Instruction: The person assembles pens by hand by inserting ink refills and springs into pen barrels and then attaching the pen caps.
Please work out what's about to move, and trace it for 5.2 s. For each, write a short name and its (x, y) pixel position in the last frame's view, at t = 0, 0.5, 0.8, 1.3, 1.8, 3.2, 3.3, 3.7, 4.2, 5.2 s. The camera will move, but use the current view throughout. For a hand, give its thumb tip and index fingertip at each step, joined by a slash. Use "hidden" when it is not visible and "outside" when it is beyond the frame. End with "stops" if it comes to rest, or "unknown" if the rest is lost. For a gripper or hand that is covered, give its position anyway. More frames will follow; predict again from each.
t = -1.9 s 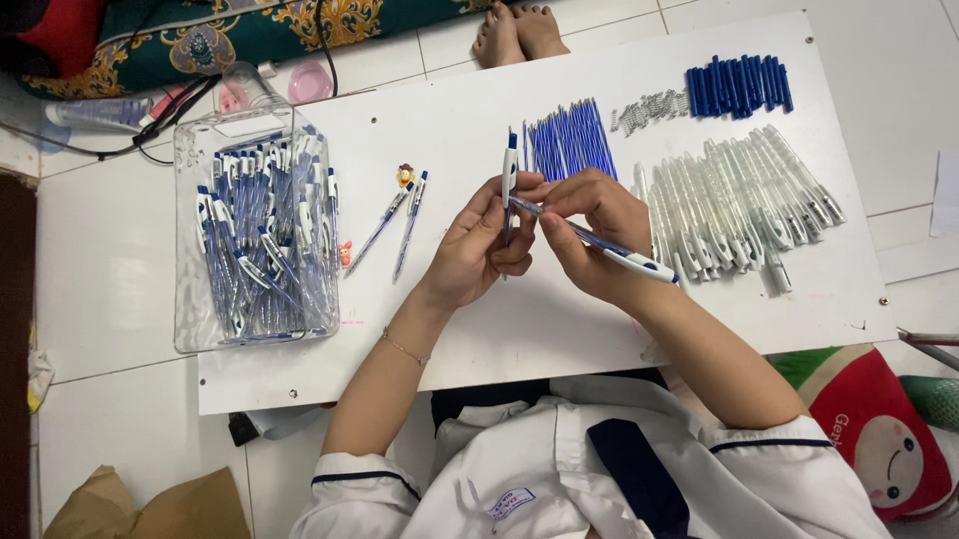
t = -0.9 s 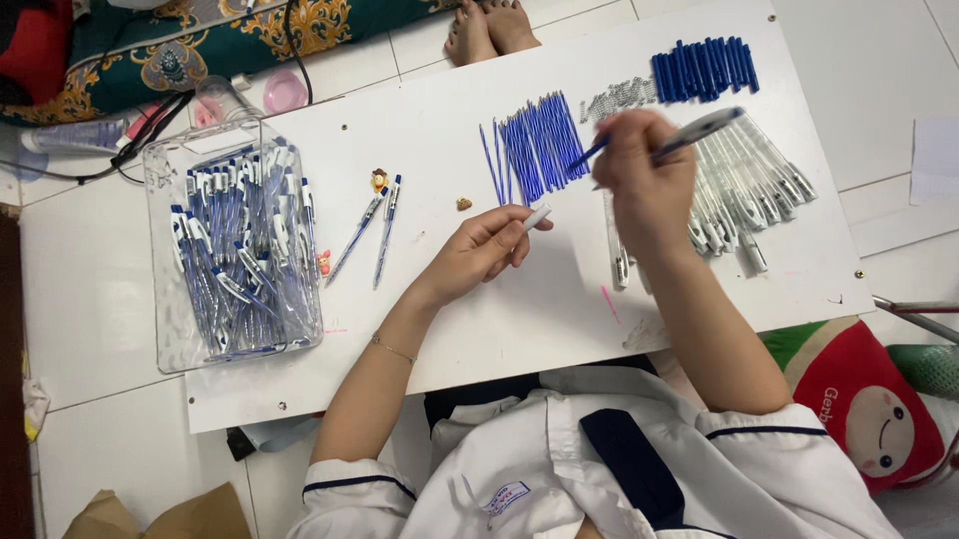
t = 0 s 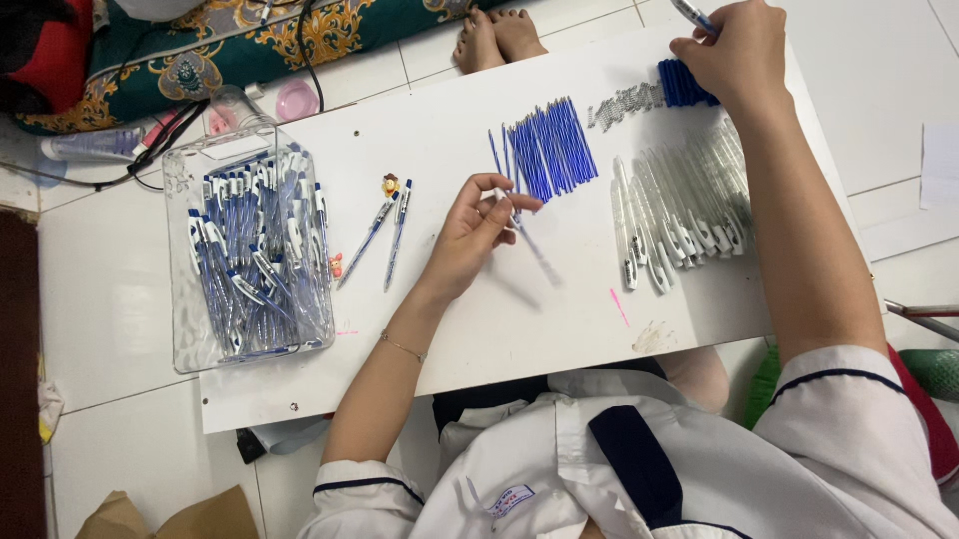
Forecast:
blue and white click pen: (701, 21) (550, 192) (605, 106) (605, 136) (658, 68) (639, 171) (620, 187) (563, 226) (544, 257) (731, 91)
clear pen with white clip: (523, 232) (519, 201) (576, 105) (595, 130) (670, 84) hidden hidden hidden hidden hidden
clear pen with white clip: (399, 234) (399, 234) (399, 234) (399, 234) (399, 234) (448, 177) (447, 187) (465, 186) (479, 184) (501, 223)
dark blue pen plunger: hidden hidden hidden hidden hidden (464, 125) (453, 125) (469, 135) (491, 137) (629, 125)
blue ink refill: hidden hidden (527, 194) (534, 200) (494, 169) hidden hidden hidden hidden hidden
left hand: (508, 202)/(511, 193) (502, 197)/(513, 184) (515, 215)/(535, 211) (519, 212)/(532, 206) (499, 197)/(486, 220) (444, 194)/(466, 198) (452, 191)/(474, 179) (464, 200)/(498, 183) (477, 202)/(505, 187) (512, 229)/(533, 210)
right hand: (680, 43)/(708, 60) (521, 189)/(511, 170) (554, 108)/(550, 123) (552, 147)/(547, 148) (642, 90)/(670, 119) (600, 154)/(558, 179) (589, 180)/(546, 207) (508, 210)/(505, 206) (493, 218)/(482, 220) (652, 76)/(644, 74)

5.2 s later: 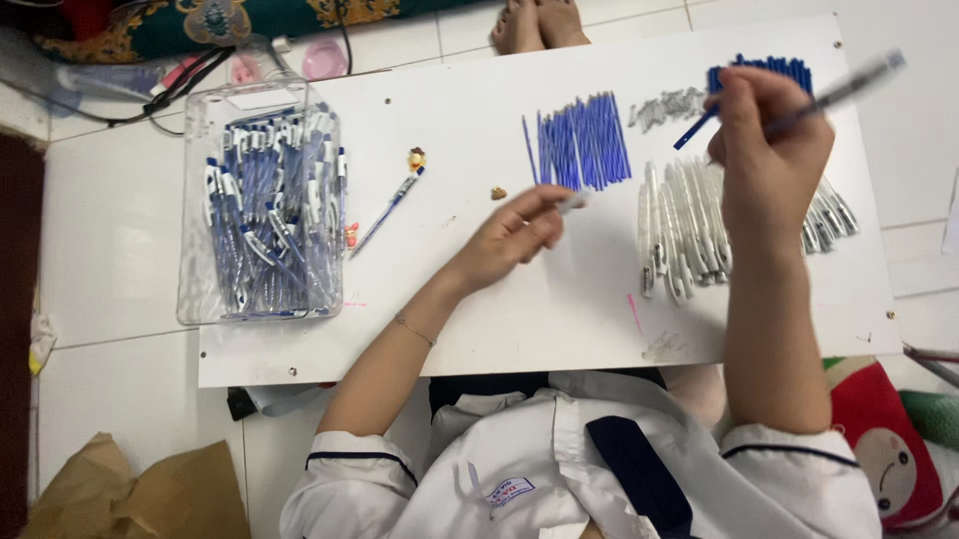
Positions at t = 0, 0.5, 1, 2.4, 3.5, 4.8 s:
blue and white click pen: (817, 105) (776, 31) (743, 45) (650, 159) (688, 85) (719, 125)
clear pen with white clip: (551, 211) (535, 213) (563, 238) (633, 171) (709, 92) hidden
clear pen with white clip: (387, 214) (387, 214) (387, 214) (387, 214) (387, 214) (488, 167)
blue ink refill: hidden hidden hidden (581, 194) (544, 159) hidden
left hand: (556, 220)/(581, 203) (549, 196)/(557, 152) (540, 185)/(547, 188) (567, 218)/(582, 216) (552, 182)/(538, 201) (484, 176)/(488, 169)
right hand: (734, 78)/(723, 75) (768, 53)/(805, 73) (736, 57)/(750, 70) (594, 164)/(599, 160) (677, 109)/(719, 123) (695, 156)/(706, 120)

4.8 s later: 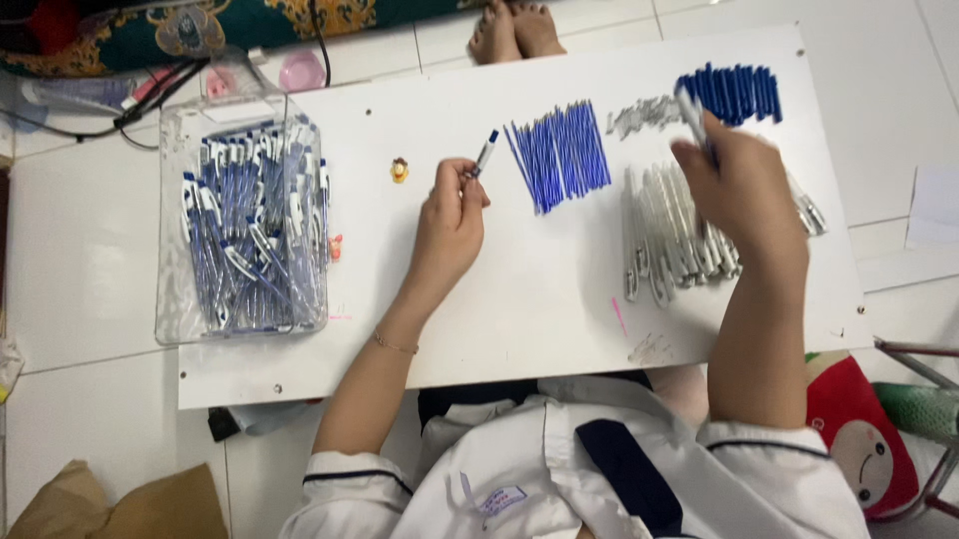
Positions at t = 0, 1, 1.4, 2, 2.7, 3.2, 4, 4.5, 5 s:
blue and white click pen: (697, 127) (606, 223) (601, 236) (643, 160) (783, 51) (727, 36) (609, 204) (774, 120) (640, 144)
clear pen with white clip: (474, 174) (507, 191) (513, 197) (532, 215) (525, 232) (537, 248) (553, 184) (687, 109) (613, 166)
dark blue pen plunger: (493, 136) (512, 133) (521, 140) (560, 184) hidden hidden hidden hidden hidden
blue ink refill: hidden hidden hidden hidden hidden hidden (531, 196) (561, 185) (545, 208)
left hand: (470, 182)/(474, 175) (503, 195)/(524, 175) (506, 200)/(523, 192) (526, 212)/(550, 210) (533, 213)/(548, 221) (537, 220)/(542, 194) (511, 192)/(524, 198) (527, 212)/(548, 214) (535, 220)/(551, 221)
right hand: (675, 158)/(683, 123) (540, 195)/(531, 205) (527, 199)/(524, 210) (564, 171)/(560, 167) (740, 67)/(735, 82) (720, 52)/(746, 78) (545, 184)/(540, 168) (735, 75)/(696, 91) (571, 158)/(578, 158)

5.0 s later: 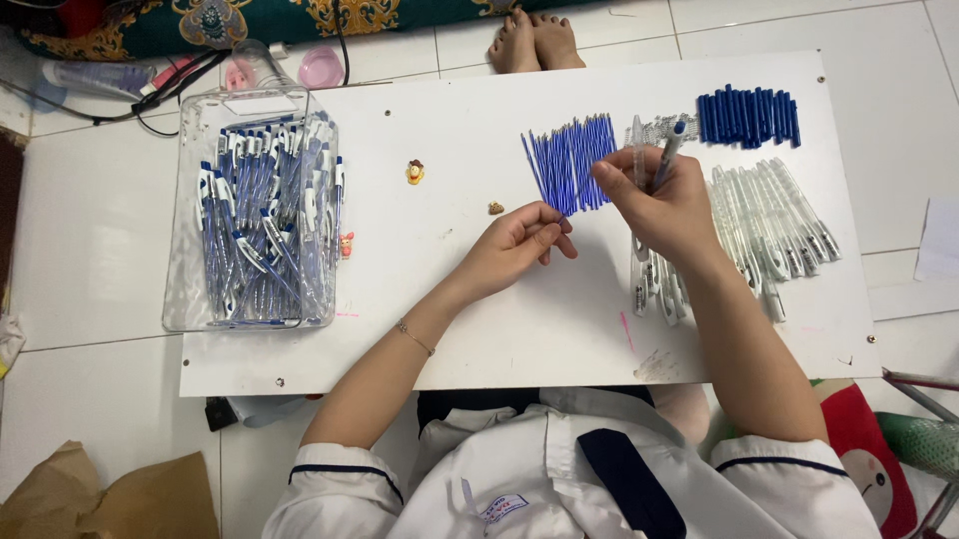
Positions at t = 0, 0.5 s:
blue and white click pen: (667, 159) (677, 94)
clear pen with white clip: (640, 180) (697, 128)
blue ink refill: (566, 217) (535, 170)
left hand: (556, 229)/(571, 231) (528, 187)/(520, 206)
right hand: (596, 169)/(603, 170) (662, 120)/(675, 139)

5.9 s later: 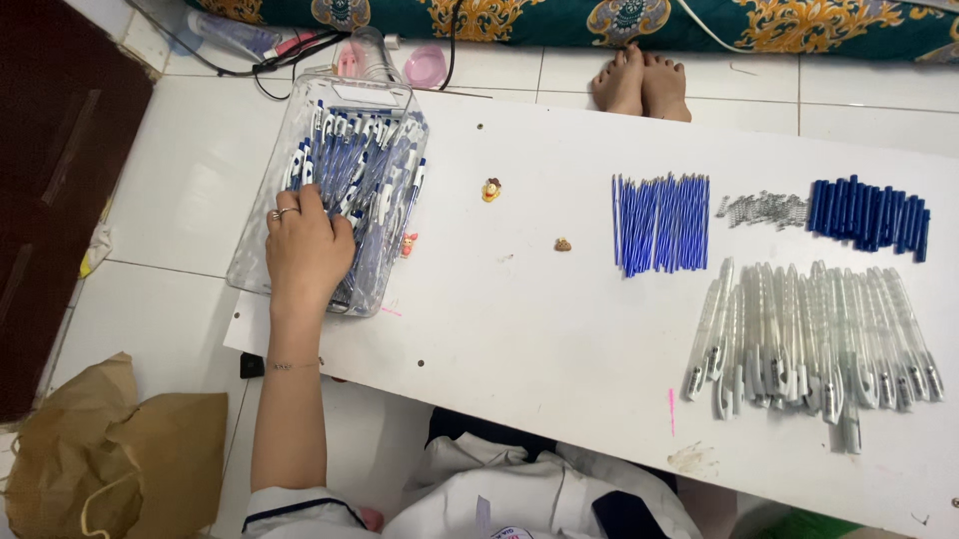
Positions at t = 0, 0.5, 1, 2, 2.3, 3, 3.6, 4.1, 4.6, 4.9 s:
blue and white click pen: hidden hidden hidden (710, 497) (706, 500) (701, 501) (720, 519) (724, 534) (718, 527) (728, 504)
bunch of blue and white pens: hidden hidden (330, 217) (326, 223) (315, 224) (292, 206) (248, 205) (450, 227) (459, 236) (459, 243)
left hand: (336, 224)/(317, 196) (316, 196)/(292, 179) (323, 218)/(332, 193) (354, 229)/(306, 211) (328, 238)/(319, 241) (282, 226)/(278, 217) (243, 231)/(238, 238) (437, 265)/(432, 247) (463, 268)/(427, 211) (475, 244)/(453, 228)

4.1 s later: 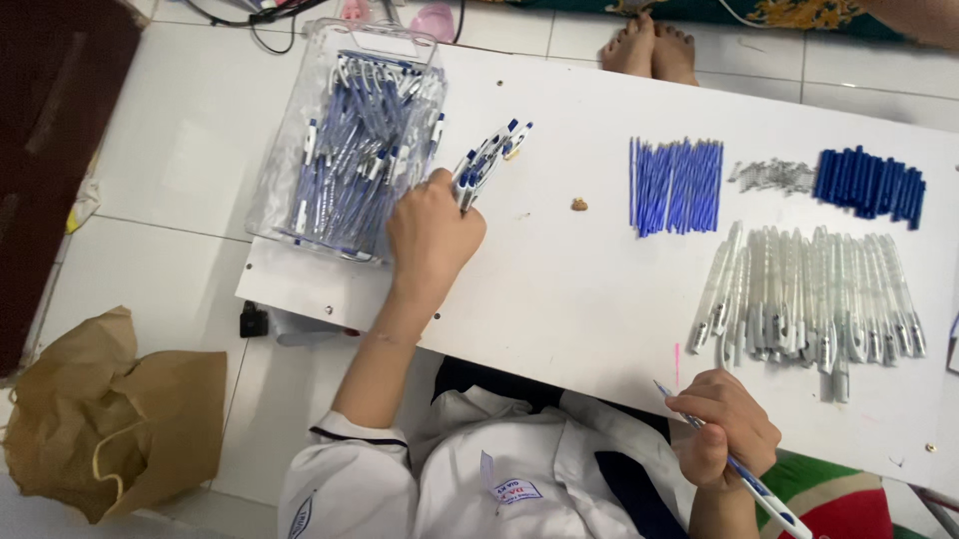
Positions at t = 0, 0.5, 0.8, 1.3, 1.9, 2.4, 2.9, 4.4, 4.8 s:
blue and white click pen: (734, 464) (730, 457) (740, 437) (757, 237) (733, 268) (788, 241) (811, 225) (958, 127) (751, 212)
bunch of blue and white pens: (468, 180) (473, 192) stops
clear pen with white clip: hidden hidden hidden (648, 182) (662, 201) (672, 224) (663, 249) (691, 204) (693, 192)
left hand: (454, 217)/(448, 200) (475, 224)/(442, 165) (492, 197)/(471, 179) (646, 188)/(661, 160) (666, 210)/(671, 178) (670, 236)/(690, 201) (663, 256)/(704, 204) (642, 185)/(644, 182) (649, 185)/(659, 190)
right hand: (715, 426)/(674, 407) (702, 416)/(662, 398) (711, 401)/(666, 379) (708, 193)/(721, 194) (671, 215)/(688, 217) (718, 189)/(711, 183) (731, 190)/(727, 186) (927, 148)/(950, 173) (717, 194)/(715, 186)

